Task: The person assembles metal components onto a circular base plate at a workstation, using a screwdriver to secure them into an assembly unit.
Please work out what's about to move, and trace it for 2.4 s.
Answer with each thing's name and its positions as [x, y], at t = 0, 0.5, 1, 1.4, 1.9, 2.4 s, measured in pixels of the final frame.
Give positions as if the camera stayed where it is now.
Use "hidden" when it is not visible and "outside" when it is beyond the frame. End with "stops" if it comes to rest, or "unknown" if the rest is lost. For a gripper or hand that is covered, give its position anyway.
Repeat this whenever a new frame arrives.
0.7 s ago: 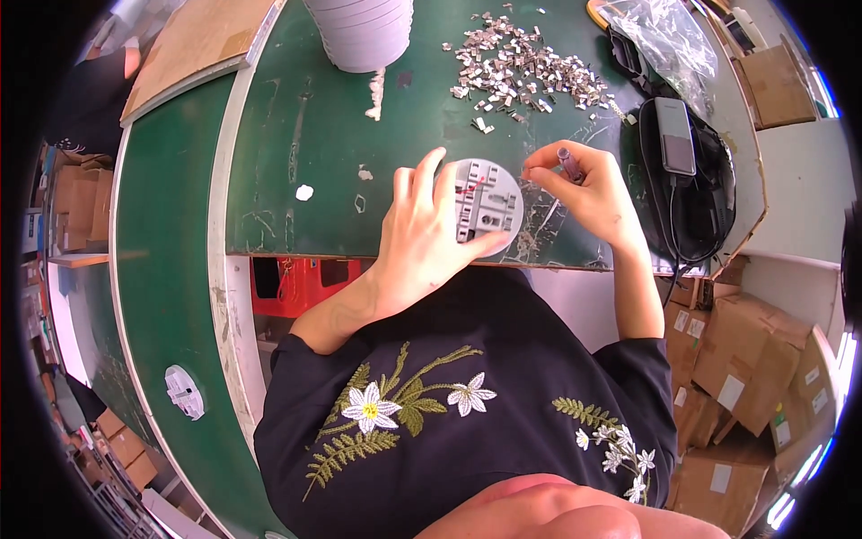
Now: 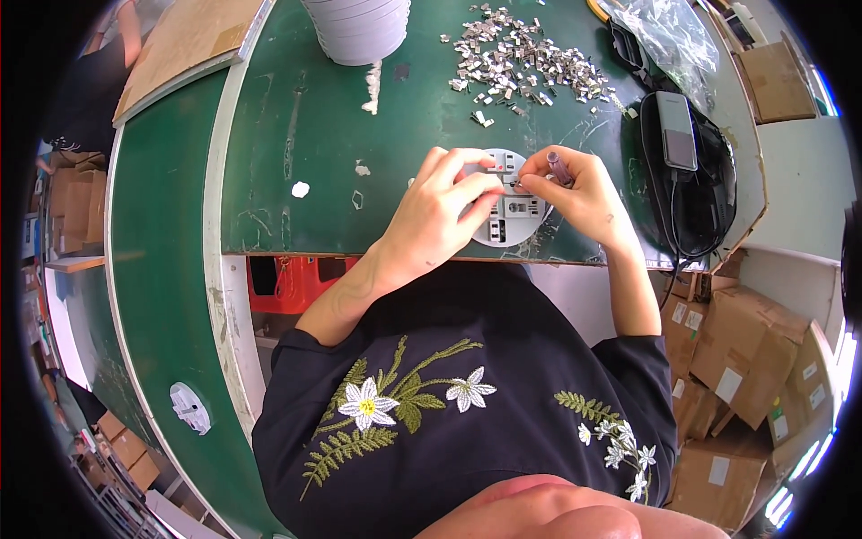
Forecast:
purple-handled screwdriver: [558, 168] [569, 173] [567, 182] [563, 171] [558, 179] [546, 186]

